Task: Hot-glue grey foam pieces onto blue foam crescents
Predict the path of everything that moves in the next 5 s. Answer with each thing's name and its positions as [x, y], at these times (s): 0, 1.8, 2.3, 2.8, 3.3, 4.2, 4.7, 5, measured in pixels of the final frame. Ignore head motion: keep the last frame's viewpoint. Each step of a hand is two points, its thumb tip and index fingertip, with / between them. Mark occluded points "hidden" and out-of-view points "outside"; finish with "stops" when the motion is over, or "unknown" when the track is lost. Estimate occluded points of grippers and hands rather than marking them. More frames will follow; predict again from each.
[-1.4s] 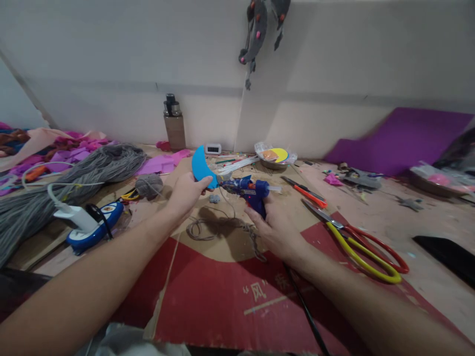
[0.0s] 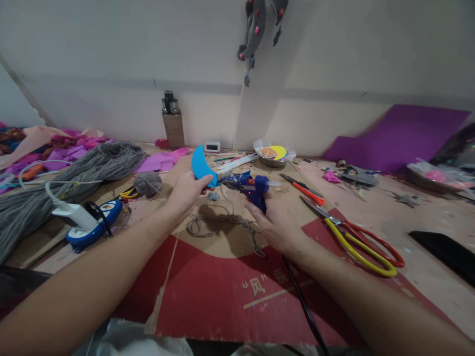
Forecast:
blue foam crescent: [202, 170] [203, 167] [193, 165] [198, 168] [215, 177] [222, 176] stops
blue hot glue gun: [251, 185] [282, 192] stops
grey yarn strand: [223, 222] [223, 222] [220, 222] [224, 214] [229, 217] [253, 218] stops
left hand: [214, 176]/[211, 179] [216, 174]/[213, 177] [208, 170]/[203, 173] [212, 175]/[207, 176] [226, 187]/[222, 191] [232, 185]/[229, 191] [235, 189]/[228, 188] [236, 197]/[228, 188]

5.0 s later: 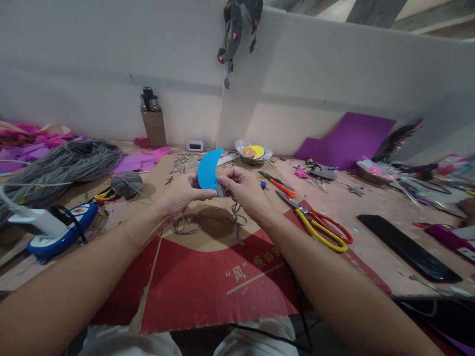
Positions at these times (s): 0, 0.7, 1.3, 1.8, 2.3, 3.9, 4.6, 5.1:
blue foam crescent: [207, 174] [202, 171] [216, 179] [212, 191] [215, 192] hidden [186, 177] [187, 179]
blue hot glue gun: [263, 185] [263, 185] [263, 185] [263, 185] [263, 185] hidden [258, 178] [252, 164]
grey yarn strand: [235, 212] [227, 213] [227, 215] [220, 217] [220, 217] [199, 225] stops
left hand: [218, 194]/[211, 186] [215, 189]/[209, 182] [200, 166]/[207, 188] [211, 178]/[209, 181] [215, 178]/[216, 182] unknown
right hand: [218, 176]/[224, 182] [218, 181]/[220, 171] [220, 175]/[225, 181] [215, 180]/[221, 187] [220, 176]/[228, 186] [230, 193]/[236, 199] [253, 188]/[258, 186] [241, 183]/[246, 172]

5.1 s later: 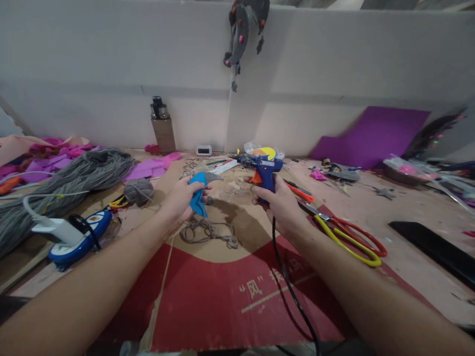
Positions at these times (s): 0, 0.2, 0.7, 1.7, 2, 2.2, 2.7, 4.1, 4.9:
blue hot glue gun: [264, 168] [256, 172] [246, 181] [242, 185] [242, 184] [242, 184] [247, 181] [250, 177] [242, 184]
left hand: [208, 185]/[204, 181] [210, 186]/[202, 181] [212, 187]/[203, 182] [213, 190]/[206, 184] [213, 190]/[206, 184] [213, 190]/[207, 184] [217, 192]/[211, 186] [214, 187]/[205, 183] [213, 187]/[205, 182]
right hand: [253, 188]/[258, 177] [245, 193]/[249, 178] [241, 198]/[241, 182] [238, 201]/[238, 183] [238, 202]/[238, 182] [238, 201]/[237, 183] [243, 196]/[242, 181] [245, 195]/[245, 182] [240, 200]/[239, 185]

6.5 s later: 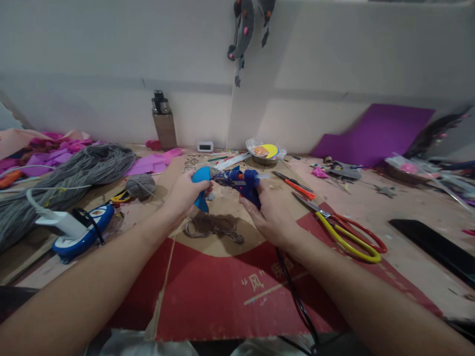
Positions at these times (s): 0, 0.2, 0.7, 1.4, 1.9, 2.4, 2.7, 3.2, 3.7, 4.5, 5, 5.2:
blue foam crescent: [200, 177] [201, 177] [199, 176] [191, 165] [200, 175] [206, 178] [209, 180] [216, 184] stops
blue hot glue gun: [244, 180] [245, 179] [264, 177] [278, 187] stops
grey yarn strand: [212, 228] [212, 228] [212, 228] [209, 215] [214, 219] [211, 220] [215, 218] [222, 216] [244, 212] [245, 207] [243, 208] [242, 211]
left hand: [214, 183]/[207, 178] [214, 182]/[207, 178] [214, 180]/[206, 175] [205, 168]/[198, 164] [213, 180]/[208, 177] [216, 186]/[216, 181] [217, 190]/[218, 184] [219, 196]/[222, 190] [223, 194]/[222, 192] [225, 192]/[221, 190] [217, 193]/[222, 188] [214, 192]/[224, 189]
right hand: [242, 197]/[242, 185] [242, 197]/[242, 184] [260, 183]/[264, 187] [205, 185]/[208, 183] [216, 181]/[215, 183] [219, 174]/[221, 178] [222, 172]/[225, 178] [225, 172]/[231, 177] [226, 169]/[235, 179] [225, 169]/[239, 180] [222, 176]/[234, 186] [221, 177]/[230, 189]

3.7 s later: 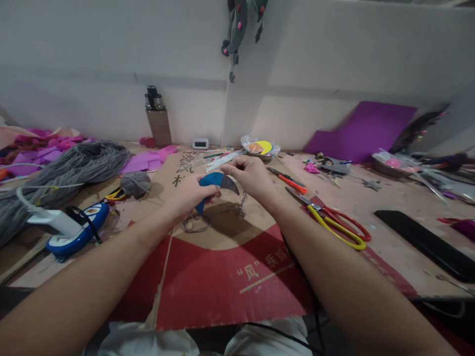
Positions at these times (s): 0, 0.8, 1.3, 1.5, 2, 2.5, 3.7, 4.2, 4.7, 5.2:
blue foam crescent: [214, 180] [214, 179] [212, 180] [212, 181] [215, 182] [200, 169] [205, 178] [202, 170] [205, 177] [212, 171]
grey yarn strand: [239, 207] [240, 201] [238, 203] [238, 206] [233, 210] [204, 220] [222, 207] [224, 203] [224, 207] [232, 207]
left hand: [219, 190]/[217, 188] [221, 187]/[217, 186] [213, 188]/[218, 184] [210, 188]/[220, 185] [218, 189]/[220, 184] [214, 173]/[211, 173] [217, 186]/[215, 186] [216, 174]/[213, 173] [217, 181]/[219, 179] [216, 181]/[218, 155]
right hand: [221, 165]/[230, 175] [220, 166]/[234, 176] [217, 172]/[230, 182] [216, 173]/[226, 185] [214, 176]/[217, 189] [209, 177]/[213, 191] [214, 172]/[221, 181] [239, 148]/[222, 170] [231, 152]/[218, 184] [221, 182]/[231, 188]

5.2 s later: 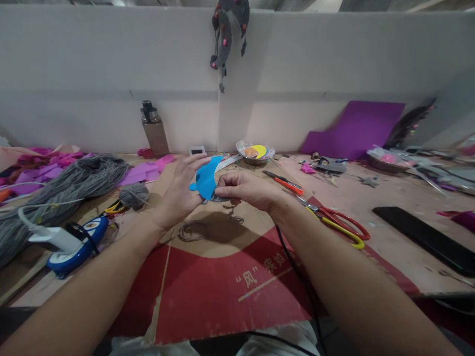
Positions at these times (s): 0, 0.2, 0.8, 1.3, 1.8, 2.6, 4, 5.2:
blue foam crescent: [206, 180] [210, 175] [205, 177] [205, 176] [98, 121] [197, 167] [175, 161] [176, 170]
blue hot glue gun: hidden hidden hidden hidden hidden hidden [255, 184] [229, 175]
grey yarn strand: [226, 215] [227, 213] [232, 210] [231, 206] [217, 180] [210, 217] [207, 223] [207, 223]
left hand: [211, 190]/[211, 165] [203, 178]/[203, 170] [212, 183]/[209, 190] [211, 182]/[210, 184] [103, 133]/[106, 133] [203, 174]/[201, 178] [187, 167]/[182, 171] [187, 173]/[183, 176]
right hand: [214, 191]/[226, 196] [216, 186]/[227, 191] [213, 184]/[220, 188] [214, 178]/[224, 183] [219, 179]/[219, 185] [232, 163]/[224, 171] [254, 193]/[264, 195] [228, 193]/[227, 188]

